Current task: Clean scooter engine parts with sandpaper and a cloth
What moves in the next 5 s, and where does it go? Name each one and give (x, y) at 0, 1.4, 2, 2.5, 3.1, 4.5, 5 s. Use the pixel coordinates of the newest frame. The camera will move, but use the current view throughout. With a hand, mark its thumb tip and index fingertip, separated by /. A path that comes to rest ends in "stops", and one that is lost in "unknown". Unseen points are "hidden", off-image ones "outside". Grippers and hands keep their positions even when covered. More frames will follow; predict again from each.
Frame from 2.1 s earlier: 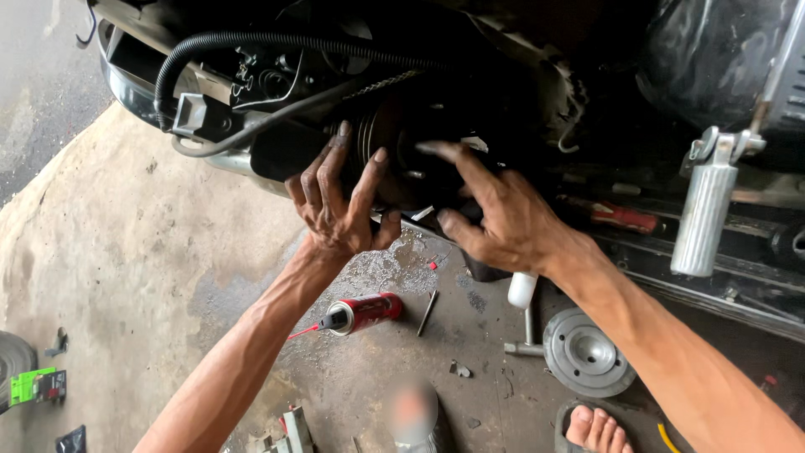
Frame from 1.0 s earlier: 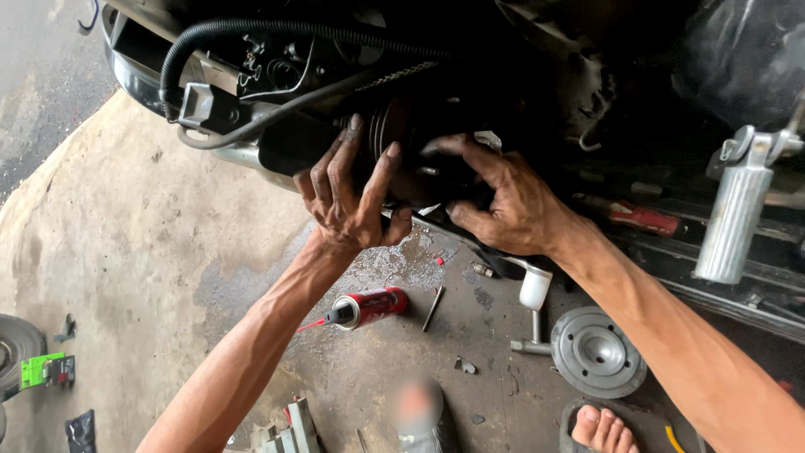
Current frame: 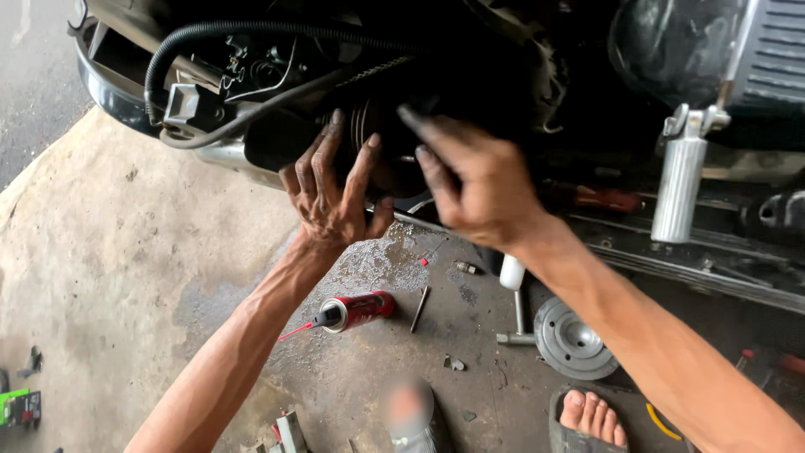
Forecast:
dark cloth rag: (478, 252) (464, 224) (448, 207) (458, 242) (470, 258) (505, 226) outside
left hand: (392, 204)/(380, 135) (387, 198)/(376, 135) (385, 198)/(369, 132) (389, 204)/(372, 136) (388, 198)/(373, 139) (415, 239)/(389, 179) outside
right hand: (426, 153)/(412, 125) (409, 161)/(405, 137) (397, 122)/(436, 130) (421, 167)/(402, 143) (419, 195)/(418, 170) (557, 216)/(550, 188) outside

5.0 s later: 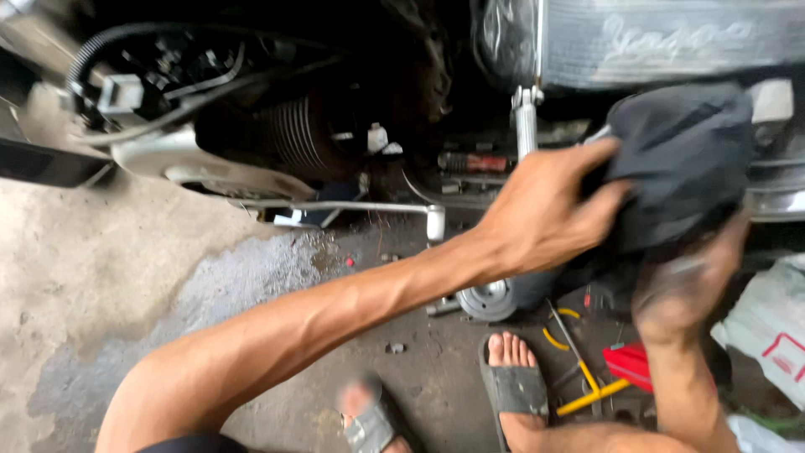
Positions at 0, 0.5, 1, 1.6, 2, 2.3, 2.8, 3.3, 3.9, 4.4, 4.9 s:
dark cloth rag: (673, 170) (559, 303) (509, 302) (503, 308) (504, 316) (502, 314) (510, 322) (493, 316) (513, 308) (513, 298) (538, 301)
round metal cylinder head: (488, 296) (488, 296) (488, 289) (490, 291) (492, 290) (494, 292) (491, 292) (493, 291) (489, 288) (488, 291) (480, 274)
left hand: (620, 194)/(611, 190) (446, 322)/(425, 289) (498, 331)/(460, 268) (497, 332)/(462, 272) (493, 332)/(465, 270) (493, 332)/(463, 272) (491, 336)/(464, 274) (488, 332)/(464, 274) (494, 333)/(459, 272) (495, 333)/(459, 272) (482, 315)/(455, 252)
right hand: (700, 239)/(721, 173) (551, 301)/(564, 292) (491, 302)/(496, 294) (483, 299)/(486, 292) (484, 305)/(488, 299) (479, 298)/(489, 296) (494, 309)/(499, 312) (479, 305)/(478, 297) (492, 299)/(495, 295) (505, 298)/(504, 290) (528, 268)/(538, 252)

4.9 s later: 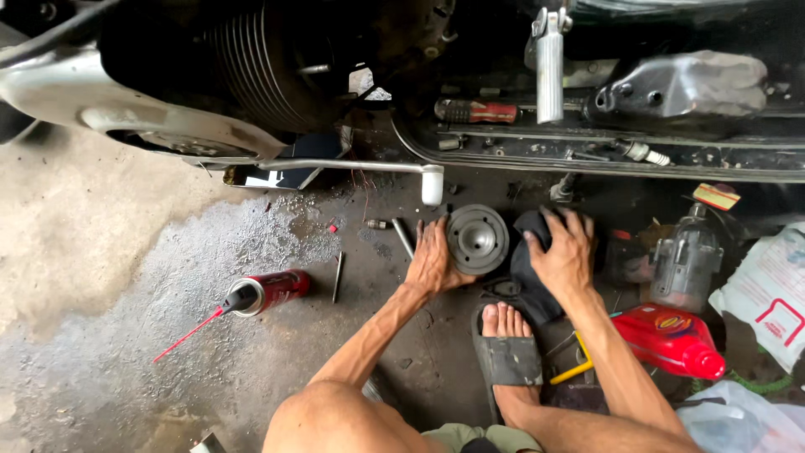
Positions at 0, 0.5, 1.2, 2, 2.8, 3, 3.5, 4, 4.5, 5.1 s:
dark cloth rag: (533, 267) (555, 222) stops
round metal cylinder head: (475, 239) (466, 223) stops
white plastic bag: (742, 419) (742, 419) (742, 419) (742, 419) outside outside outside outside outside outside
red sealant package card: hidden hidden hidden hidden hidden outside outside (698, 436) (795, 418) (721, 266)
left hand: (477, 284)/(449, 215) (412, 281)/(397, 273) (387, 302)/(372, 284) (744, 406)/(744, 376) outside outside outside outside outside/(758, 449) (773, 279)/(691, 323)
right hand: (529, 233)/(540, 215) (422, 273)/(432, 273) (414, 266)/(409, 259) (678, 422)/(681, 418) outside outside (702, 439)/(742, 445) (705, 434)/(712, 451) (699, 451)/outside (706, 296)/(730, 305)

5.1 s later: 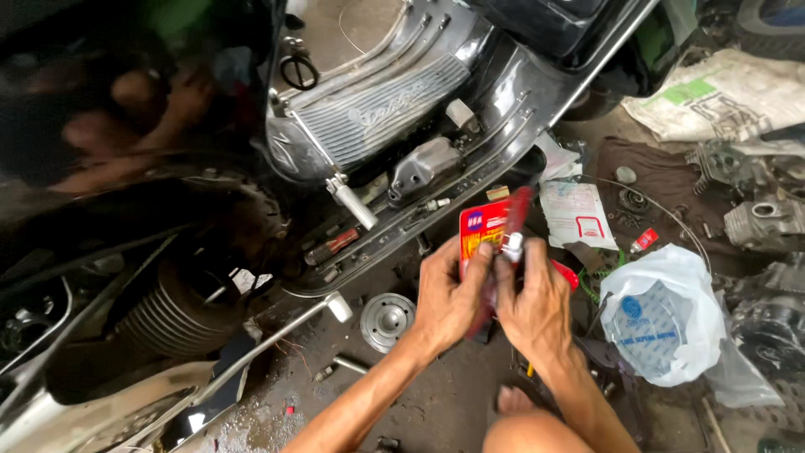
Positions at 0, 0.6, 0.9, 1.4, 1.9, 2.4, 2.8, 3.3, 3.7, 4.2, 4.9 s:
red sealant package card: (488, 245) (434, 277) (431, 277) (446, 300) (449, 311) (436, 315) (435, 321) (431, 316) (434, 325) (408, 353) (326, 430)
clear plastic blister cover: (513, 239) (445, 293) (448, 274) (455, 289) (461, 297) (445, 294) (442, 305) (443, 293) (450, 299) (480, 286) (388, 375)
white and red sealant tube: (511, 252) (457, 288) (456, 273) (461, 293) (466, 297) (452, 301) (446, 314) (443, 301) (464, 301) (487, 301) (396, 382)
left hand: (492, 240)/(494, 278) (424, 253)/(435, 279) (421, 270)/(430, 277) (431, 288)/(442, 289) (446, 303)/(447, 299) (432, 302)/(433, 303) (434, 309)/(439, 311) (432, 309)/(437, 305) (423, 312)/(430, 315) (374, 337)/(377, 332) (296, 416)/(271, 409)
right hand: (500, 260)/(516, 256) (469, 278)/(463, 266) (449, 279)/(447, 244) (460, 299)/(450, 281) (466, 295)/(458, 285) (447, 311)/(441, 281) (454, 321)/(442, 303) (446, 306)/(444, 302) (460, 296)/(463, 310) (512, 276)/(506, 279) (387, 336)/(385, 339)

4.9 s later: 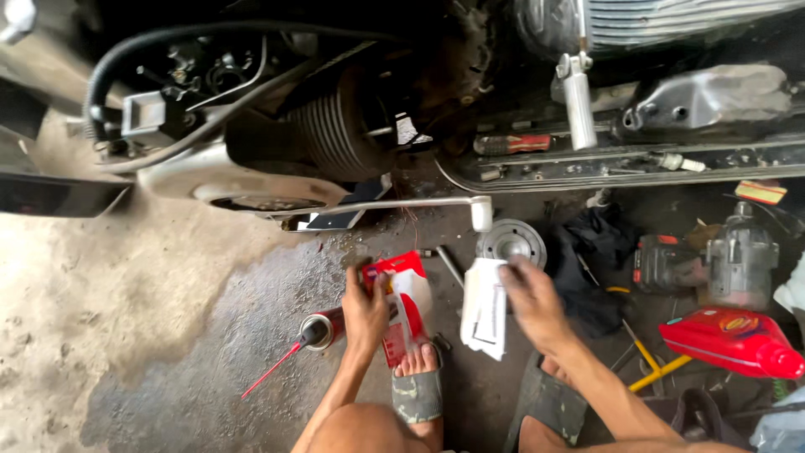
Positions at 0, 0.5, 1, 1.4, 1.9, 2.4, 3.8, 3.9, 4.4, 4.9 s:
red sealant package card: (400, 302) (191, 276) stops
clear plastic blister cover: (485, 307) (476, 285) (485, 278) (495, 268) (498, 271) (474, 241) (240, 268) stops
white and red sealant tube: (484, 312) (472, 292) (477, 284) (484, 277) (487, 277) (421, 300) (389, 289) (423, 281) (482, 240) (480, 227)
left hand: (384, 276)/(369, 257) (457, 301)/(451, 283) (457, 287)/(462, 274) (465, 276)/(472, 273) (487, 300)/(478, 289) (420, 310)/(422, 320) (383, 306)/(389, 302) (415, 301)/(418, 294) (476, 265)/(470, 252) (487, 248)/(484, 238)
right hand: (503, 267)/(499, 268) (494, 254)/(490, 261) (491, 267)/(495, 266) (476, 284)/(477, 281) (492, 287)/(494, 300) (462, 263)/(470, 267) (408, 285)/(396, 266) (446, 286)/(439, 265) (568, 223)/(579, 222) (634, 152)/(557, 196)

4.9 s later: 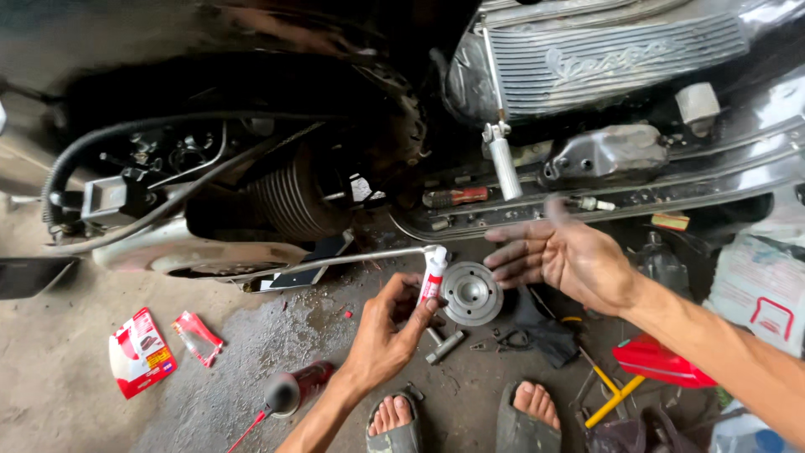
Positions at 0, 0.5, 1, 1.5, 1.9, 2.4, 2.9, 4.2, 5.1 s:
dark cloth rag: (543, 325) (543, 325) (542, 292) (520, 294) (497, 281) (494, 286) (483, 291) (547, 265) (542, 292)
white and red sealant tube: (431, 278) (506, 214) (499, 218) stops
left hand: (437, 298)/(434, 289) (501, 239)/(494, 210) (502, 334)/(498, 332) (516, 326)/(517, 322) (497, 300)/(498, 290) (483, 278)/(492, 289) (474, 264)/(484, 289) (498, 322)/(543, 308) (489, 301)/(536, 316)
right hand: (548, 206)/(493, 245) (523, 300)/(522, 288) (546, 297)/(551, 296) (530, 319)/(517, 321) (506, 333)/(492, 278) (501, 341)/(474, 331) (503, 346)/(484, 298) (580, 288)/(581, 298) (559, 293)/(555, 295)

